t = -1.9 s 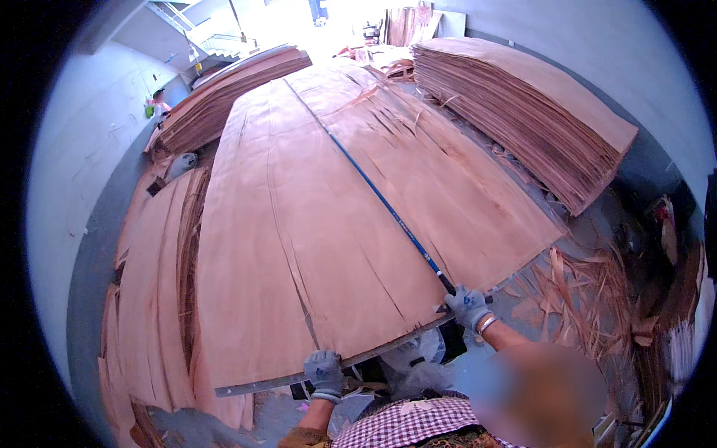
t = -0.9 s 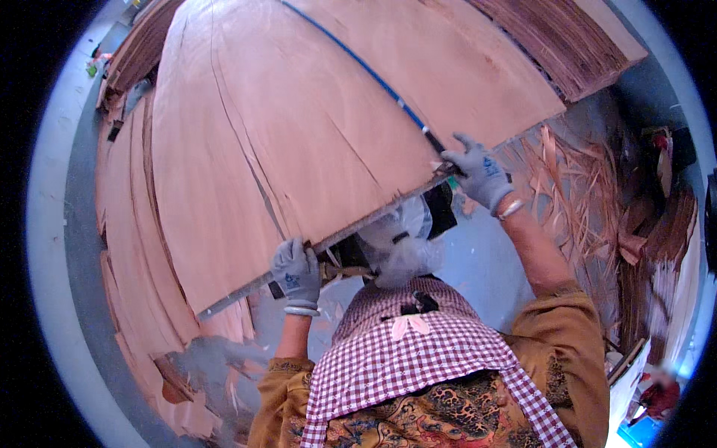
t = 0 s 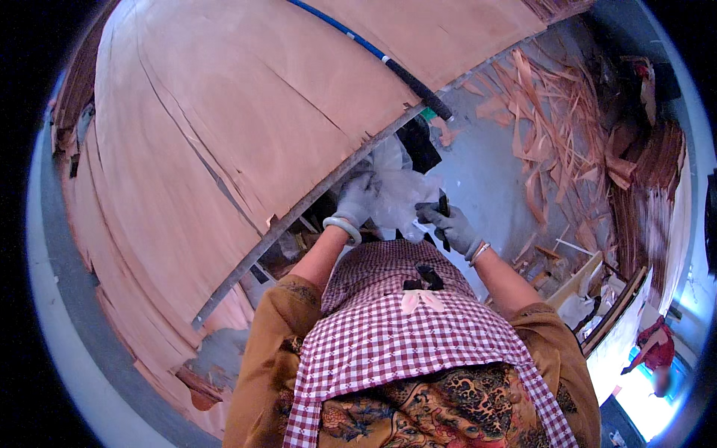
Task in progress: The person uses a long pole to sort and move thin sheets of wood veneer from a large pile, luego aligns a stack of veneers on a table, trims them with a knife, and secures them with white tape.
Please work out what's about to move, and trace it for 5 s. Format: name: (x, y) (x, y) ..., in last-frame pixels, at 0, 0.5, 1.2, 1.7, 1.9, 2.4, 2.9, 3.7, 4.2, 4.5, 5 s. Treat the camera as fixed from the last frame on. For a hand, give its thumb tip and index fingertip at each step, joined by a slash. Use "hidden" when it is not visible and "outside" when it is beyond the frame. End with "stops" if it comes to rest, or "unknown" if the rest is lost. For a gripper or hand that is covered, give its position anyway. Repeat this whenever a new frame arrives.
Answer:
black utility knife: (444, 215) (428, 218) (395, 209) (362, 201) (337, 230) (325, 245) hidden hidden (520, 123) (568, 54) (458, 64)
white tape strip: hidden hidden (601, 108) (397, 243) (357, 266) (316, 261) (284, 313) (326, 252) (388, 169) (504, 91) (426, 65)
left hand: (379, 186)/(379, 181) (375, 186)/(375, 173) (442, 226)/(435, 208) (398, 268)/(400, 261) (348, 279)/(351, 269) (292, 242)/(279, 235) (278, 359)/(279, 358) (307, 312)/(304, 305) (272, 212)/(264, 216) (421, 116)/(408, 126) (403, 58)/(414, 70)
right hand: (426, 214)/(419, 208) (422, 235)/(415, 219) (665, 68)/(657, 55) (397, 202)/(374, 197) (354, 234)/(341, 232) (330, 251)/(321, 245) (333, 230)/(322, 223) (307, 299)/(292, 292) (514, 140)/(516, 145) (567, 70)/(557, 54) (450, 70)/(440, 62)

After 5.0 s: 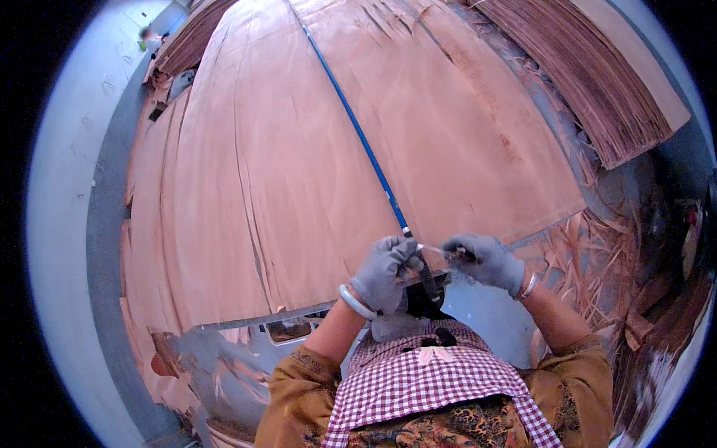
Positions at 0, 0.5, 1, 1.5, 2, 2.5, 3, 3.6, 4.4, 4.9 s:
black utility knife: (462, 254) (442, 187) (438, 193) (435, 155) (423, 132) (383, 67) (383, 72) (311, 105) (341, 192) (353, 215)
white tape strip: (432, 250) (462, 232) (461, 237) (448, 209) (450, 189) (429, 157) (422, 154) (371, 166) (380, 221) (399, 242)
left hand: (413, 242)/(420, 252) (414, 217)/(408, 194) (409, 225)/(406, 199) (417, 220)/(413, 197) (396, 155)/(390, 136) (382, 133)/(378, 119) (373, 89)/(364, 77) (282, 133)/(277, 123) (298, 184)/(293, 167) (350, 252)/(335, 230)
right hand: (451, 259)/(448, 247) (437, 202)/(440, 207) (437, 207)/(441, 212) (422, 168)/(419, 171) (417, 150)/(418, 150) (377, 77)/(377, 76) (382, 82)/(385, 82) (313, 118)/(316, 119) (340, 204)/(344, 206) (357, 229)/(357, 224)

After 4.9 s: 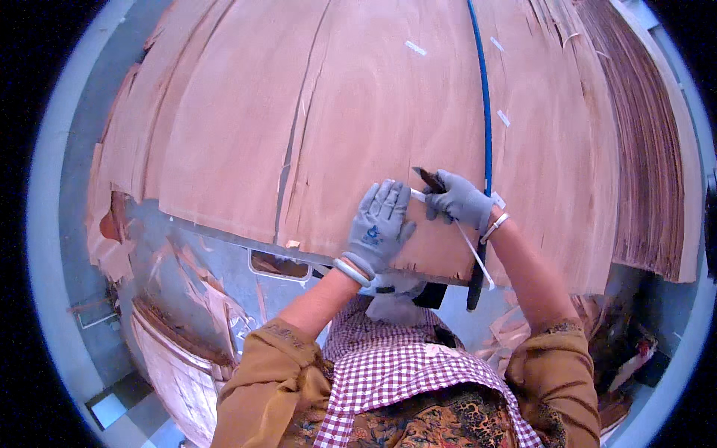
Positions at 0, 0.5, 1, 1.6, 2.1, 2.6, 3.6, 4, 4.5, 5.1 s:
black utility knife: (430, 180) (428, 220) (420, 61) (338, 29) (349, 27) (351, 29) (352, 30) (336, 42) (326, 83) (333, 82)
white tape strip: (466, 239) (460, 261) (458, 150) (409, 104) (407, 104) (406, 103) (414, 111) (397, 126) (376, 151) (384, 150)
left hand: (407, 219)/(405, 187) (409, 220)/(406, 191) (339, 81)/(331, 55) (322, 61)/(314, 41) (330, 58)/(314, 35) (332, 60)/(319, 40) (331, 58)/(328, 40) (321, 56)/(326, 41) (314, 120)/(308, 90) (320, 118)/(318, 90)
right hand: (427, 198)/(428, 193) (428, 227)/(421, 217) (411, 72)/(410, 76) (336, 41)/(338, 43) (345, 42)/(347, 43) (348, 44)/(349, 45) (349, 42)/(352, 42) (324, 58)/(330, 62) (326, 97)/(332, 96) (334, 97)/(342, 95)

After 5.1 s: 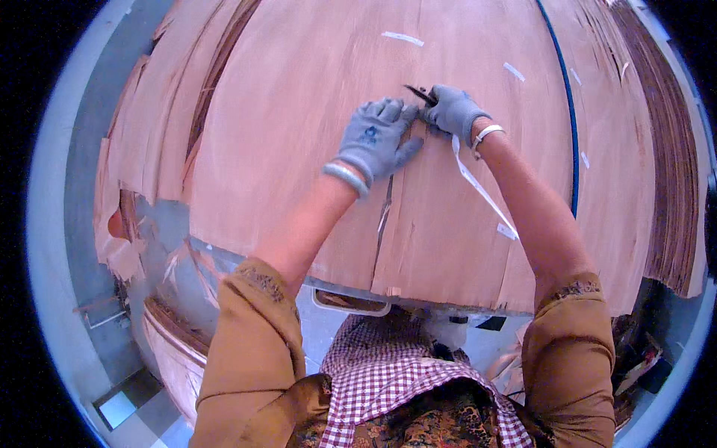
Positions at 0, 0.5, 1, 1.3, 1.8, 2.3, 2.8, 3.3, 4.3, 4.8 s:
black utility knife: (422, 95) (453, 160) (454, 411) (496, 335) (494, 319) (455, 370) (472, 383) (475, 351) (410, 347) (362, 345)
white tape strip: (467, 176) (461, 228) (465, 388) (471, 322) (472, 304) (476, 320) (483, 317) (489, 314) stops
left hand: (416, 141)/(412, 106) (418, 141)/(418, 109) (374, 239)/(385, 215) (429, 325)/(450, 314) (464, 318)/(491, 307) (470, 321)/(493, 307) outside unknown
right hand: (425, 115)/(431, 113) (448, 184)/(451, 185) (452, 416)/(454, 410) (478, 349)/(476, 342) (482, 324)/(482, 311) (449, 370)/(447, 366) (465, 383)/(462, 382) (462, 355)/(461, 349) (410, 359)/(418, 354) (368, 358)/(365, 344)

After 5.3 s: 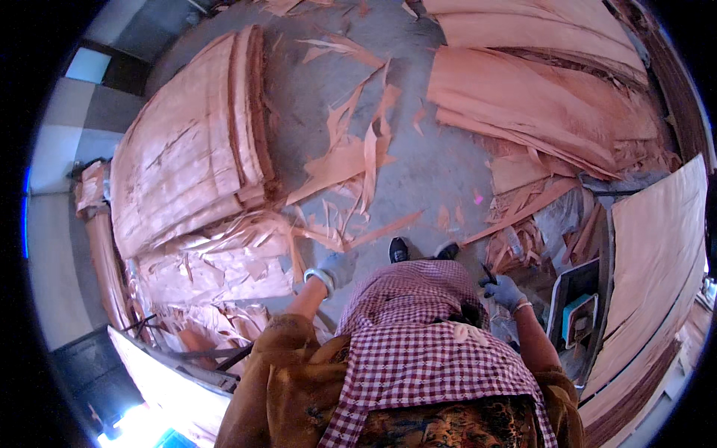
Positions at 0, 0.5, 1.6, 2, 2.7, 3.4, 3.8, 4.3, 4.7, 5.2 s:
black utility knife: (490, 276) (488, 219) (507, 219) (509, 234) (523, 199) (542, 324) (560, 421) outside (568, 379) (562, 345)
long narrow veneer strip: (527, 208) (527, 208) (527, 208) (546, 204) (571, 170) (610, 252) (580, 328) (595, 423) (629, 303) (647, 301)
left hand: (352, 270)/(355, 264) (329, 251)/(334, 245) (460, 156)/(461, 142) (470, 146)/(472, 134) (471, 149)/(478, 135) (543, 235)/(545, 227) (524, 294)/(543, 303) (583, 400)/(580, 413) (655, 304)/(652, 305) (624, 315)/(620, 313)
right hand: (483, 285)/(481, 285) (489, 232)/(492, 238) (502, 219)/(500, 219) (501, 229)/(500, 230) (518, 194)/(520, 194) (537, 324)/(543, 310) (486, 439)/(486, 431) outside (571, 372)/(571, 373) (560, 342)/(557, 344)

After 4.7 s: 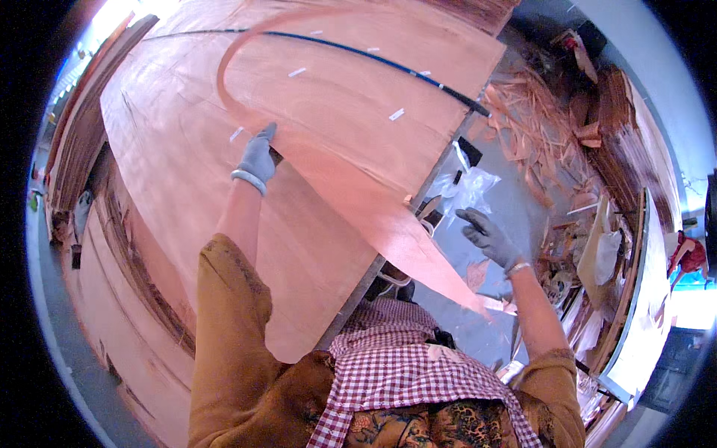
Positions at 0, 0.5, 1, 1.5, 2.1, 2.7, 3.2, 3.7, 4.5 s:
black utility knife: (473, 222) (432, 231) (489, 192) (428, 197) (424, 216) (405, 259) (391, 183) (379, 164) (338, 187)
long narrow veneer strip: (314, 162) (289, 164) (350, 120) (287, 145) (279, 142) (279, 141) (247, 128) (269, 135) (277, 136)
left hand: (277, 126)/(282, 124) (352, 223)/(350, 213) (314, 80)/(315, 79) (379, 196)/(372, 170) (396, 207)/(401, 188) (400, 210)/(409, 191) (344, 181)/(347, 162) (278, 163)/(274, 149) (302, 163)/(274, 144)
right hand: (465, 233)/(462, 214) (434, 248)/(434, 239) (481, 210)/(470, 184) (422, 212)/(425, 201) (419, 229)/(425, 232) (405, 289)/(403, 284) (401, 198)/(401, 198) (385, 179)/(385, 184) (354, 198)/(361, 193)

